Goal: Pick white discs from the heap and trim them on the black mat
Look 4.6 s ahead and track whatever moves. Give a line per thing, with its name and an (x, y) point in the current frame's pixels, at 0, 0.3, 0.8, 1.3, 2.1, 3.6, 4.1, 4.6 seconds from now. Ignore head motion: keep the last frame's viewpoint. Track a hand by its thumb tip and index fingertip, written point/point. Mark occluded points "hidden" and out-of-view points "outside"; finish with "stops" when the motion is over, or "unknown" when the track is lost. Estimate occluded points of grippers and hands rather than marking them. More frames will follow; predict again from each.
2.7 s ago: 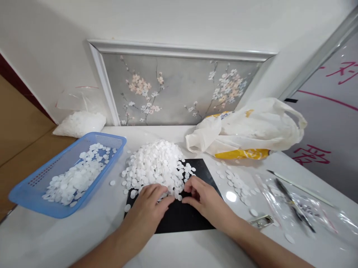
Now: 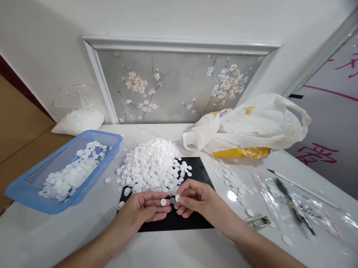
small white disc: (177, 198) (176, 202) (176, 198) (188, 195) hidden hidden hidden hidden
left hand: (164, 204)/(169, 195) (165, 208)/(169, 194) (166, 199)/(171, 201) (161, 192)/(166, 200) (162, 211)/(164, 217) (161, 209)/(161, 217) (162, 196)/(157, 206) (153, 196)/(155, 199)
right hand: (177, 197)/(179, 196) (177, 199)/(171, 200) (176, 194)/(171, 200) (183, 184)/(188, 198) (178, 208)/(179, 215) (178, 189)/(186, 200) (173, 206)/(170, 211) (171, 199)/(172, 207)

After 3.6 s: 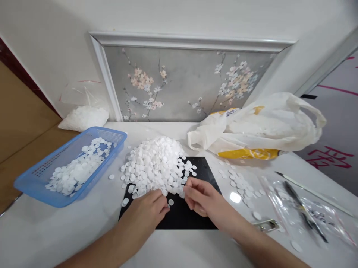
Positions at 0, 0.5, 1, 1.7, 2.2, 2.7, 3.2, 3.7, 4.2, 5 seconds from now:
left hand: (165, 206)/(165, 214) (166, 193)/(162, 204) (157, 193)/(159, 196) (162, 199)/(163, 206) (161, 195)/(162, 196) (164, 192)/(160, 199) (162, 194)/(164, 198) (162, 203)/(165, 209) (164, 202)/(164, 205) (172, 194)/(163, 206)
right hand: (183, 187)/(191, 198) (177, 204)/(174, 208) (176, 197)/(177, 205) (184, 188)/(184, 191) (178, 189)/(181, 199) (184, 178)/(189, 191) (178, 193)/(173, 196) (180, 199)/(178, 204) (181, 200)/(185, 204) (171, 205)/(172, 205)

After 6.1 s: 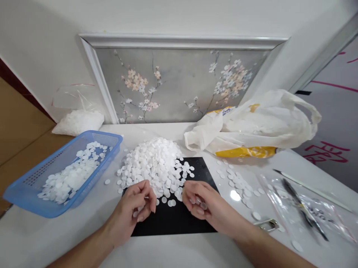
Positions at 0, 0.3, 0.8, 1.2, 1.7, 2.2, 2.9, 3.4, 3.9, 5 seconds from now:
left hand: (151, 203)/(143, 203) (155, 200)/(158, 200) (160, 202)/(161, 203) (156, 199)/(159, 207) (156, 190)/(149, 199) (158, 195)/(161, 200) (161, 194)/(165, 196) (167, 187)/(165, 196) (177, 190)/(172, 199) (171, 182)/(174, 195)
right hand: (183, 189)/(194, 199) (177, 202)/(174, 206) (179, 195)/(182, 200) (173, 200)/(177, 206) (174, 205)/(172, 210) (178, 193)/(181, 198) (184, 199)/(184, 198) (183, 191)/(186, 200) (177, 193)/(179, 195) (183, 183)/(191, 188)

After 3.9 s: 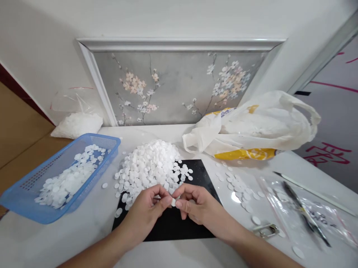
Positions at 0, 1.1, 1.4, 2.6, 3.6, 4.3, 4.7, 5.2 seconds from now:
small white disc: hidden hidden (161, 201) (173, 201) (175, 202) (174, 203) stops
left hand: (174, 195)/(169, 204) (169, 186)/(171, 199) (163, 181)/(170, 198) (176, 196)/(175, 209) (176, 197)/(170, 206) (175, 196)/(171, 205) (176, 200)/(171, 207) (175, 201)/(169, 208)
right hand: (174, 198)/(177, 200) (180, 187)/(188, 193) (182, 197)/(185, 201) (179, 189)/(190, 204) (176, 197)/(170, 203) (178, 192)/(183, 205) (181, 189)/(186, 203) (178, 200)/(180, 211)

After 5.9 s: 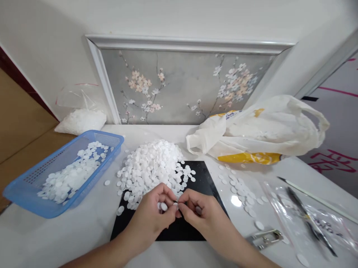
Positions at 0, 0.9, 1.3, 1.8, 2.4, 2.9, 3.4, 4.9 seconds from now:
left hand: (177, 208)/(175, 202) (173, 192)/(168, 196) (182, 200)/(179, 217) (179, 197)/(173, 210) (173, 201)/(164, 200) (172, 193)/(176, 194) (172, 197)/(176, 203) (173, 202)/(170, 209)
right hand: (180, 205)/(179, 214) (180, 199)/(182, 205) (181, 204)/(177, 212) (182, 195)/(185, 203) (195, 193)/(195, 191) (184, 200)/(187, 201) (187, 189)/(189, 195) (183, 202)/(185, 209)

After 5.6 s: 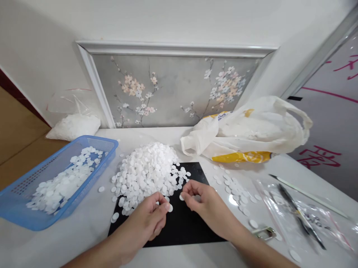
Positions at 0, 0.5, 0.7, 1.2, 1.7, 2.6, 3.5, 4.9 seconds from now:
left hand: (170, 199)/(168, 211) (172, 200)/(166, 209) (174, 201)/(167, 212) (165, 203)/(160, 206) (145, 192)/(148, 205) (165, 207)/(157, 224) (151, 198)/(151, 205) (147, 198)/(157, 199)
right hand: (181, 195)/(186, 201) (172, 208)/(177, 212) (171, 207)/(176, 220) (183, 189)/(185, 204) (176, 196)/(172, 196) (164, 205)/(170, 217) (183, 187)/(189, 187) (180, 213)/(181, 218)

